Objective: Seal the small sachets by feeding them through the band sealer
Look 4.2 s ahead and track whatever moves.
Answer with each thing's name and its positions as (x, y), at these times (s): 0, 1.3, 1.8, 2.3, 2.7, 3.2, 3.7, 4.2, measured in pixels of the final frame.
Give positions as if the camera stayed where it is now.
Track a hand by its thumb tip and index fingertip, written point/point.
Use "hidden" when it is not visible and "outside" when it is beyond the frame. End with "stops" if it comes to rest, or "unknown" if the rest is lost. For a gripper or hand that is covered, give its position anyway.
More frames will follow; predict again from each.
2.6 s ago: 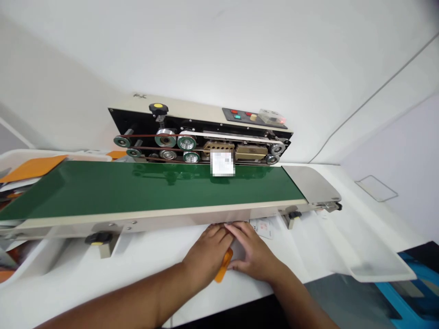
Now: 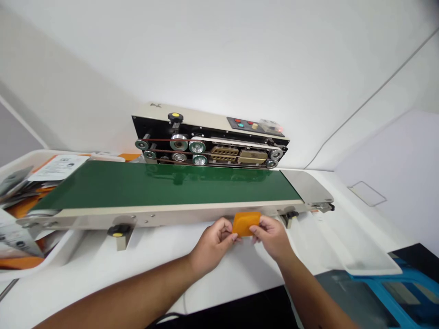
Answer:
orange sachet: (246, 223) (297, 169) (270, 166) stops
white printed sachet: (262, 226) (262, 226) (262, 226) (261, 226) (258, 229) (238, 251) (247, 256) (263, 245)
left hand: (241, 234)/(232, 234) (238, 243)/(236, 247) (237, 241)/(236, 246) (236, 244)/(234, 247) (236, 246)/(236, 249) (240, 262)/(248, 234) (240, 255)/(249, 244) (239, 249)/(239, 237)
right hand: (252, 224)/(252, 225) (303, 174)/(305, 175) (296, 176)/(297, 170) (265, 238)/(265, 219) (255, 241)/(254, 223) (245, 256)/(236, 239) (256, 250)/(247, 251) (270, 232)/(260, 229)

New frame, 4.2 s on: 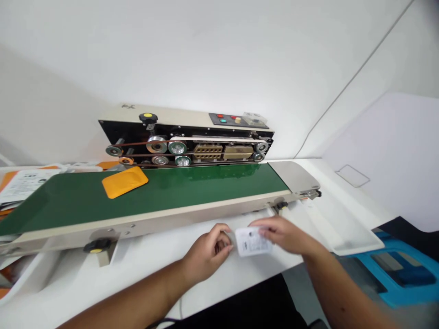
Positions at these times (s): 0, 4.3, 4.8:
right hand: (259, 228)/(250, 226) (209, 215)/(208, 202) (217, 261)/(211, 226)

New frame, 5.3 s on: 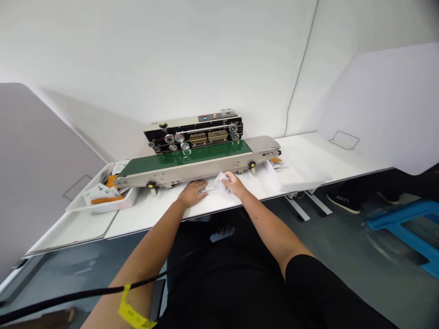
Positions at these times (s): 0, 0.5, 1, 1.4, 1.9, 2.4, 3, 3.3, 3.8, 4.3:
white printed sachet: (222, 181) (224, 151) (216, 143) (210, 136) stops
white printed sachet: (209, 187) (208, 187) (208, 187) (211, 183) (209, 187) (225, 188) (223, 184) (226, 186) (245, 138) hidden
right hand: (221, 179)/(222, 179) (236, 154)/(235, 152) unknown

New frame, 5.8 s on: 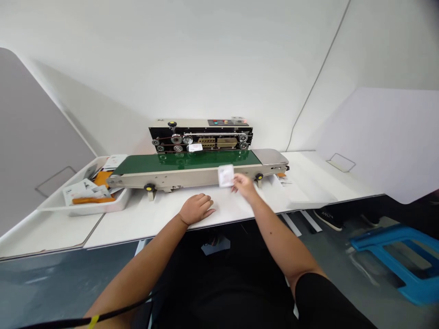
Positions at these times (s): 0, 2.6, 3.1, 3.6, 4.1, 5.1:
white printed sachet: (226, 175) (136, 155) (136, 155) (136, 155) (136, 155) hidden
bunch of white and orange sachets: (283, 178) hidden (295, 152) (216, 204) (212, 205) (218, 197)
left hand: (214, 209)/(212, 205) (211, 201)/(207, 205) (211, 203)/(210, 200) (214, 218)/(219, 199) (210, 215)/(214, 197) (211, 210)/(214, 190)

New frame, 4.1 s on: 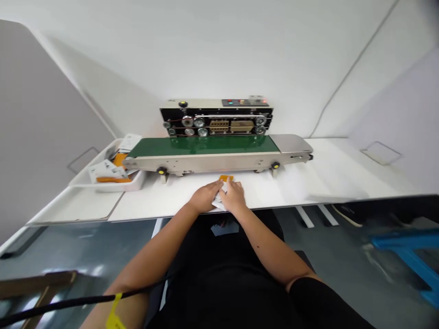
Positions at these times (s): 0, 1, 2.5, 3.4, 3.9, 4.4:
bunch of white and orange sachets: (222, 192) (227, 184) (226, 187) (225, 189) (224, 188) (223, 185)
white plastic tray: (329, 178) (329, 178) (342, 177) (346, 175) (344, 168) (344, 168)
left hand: (220, 201)/(224, 184) (221, 196)/(225, 177) (222, 200)/(226, 180) (226, 204)/(226, 179) (222, 195)/(227, 185) (213, 183)/(215, 181)
right hand: (221, 189)/(226, 177) (236, 187)/(234, 178) (332, 187)/(342, 188) (331, 182)/(341, 182) (223, 198)/(222, 181) (223, 194)/(225, 179)

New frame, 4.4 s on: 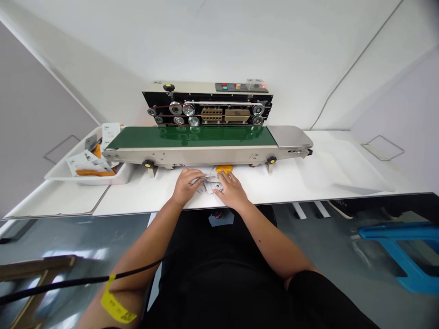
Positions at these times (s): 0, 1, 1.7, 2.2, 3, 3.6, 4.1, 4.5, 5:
white printed sachet: (206, 178) (234, 185) (246, 159) (257, 122) (212, 115) stops
left hand: (204, 178)/(206, 176) (211, 184)/(210, 180) (213, 188)/(214, 177) (212, 187)/(214, 177) (110, 118)/(111, 119) unknown
right hand: (214, 190)/(217, 174) (226, 181)/(222, 180) (251, 155)/(250, 148) (268, 112)/(269, 112) (216, 195)/(211, 182) (215, 192)/(211, 177) (219, 185)/(216, 183) (240, 170)/(236, 168) (235, 175)/(233, 169)

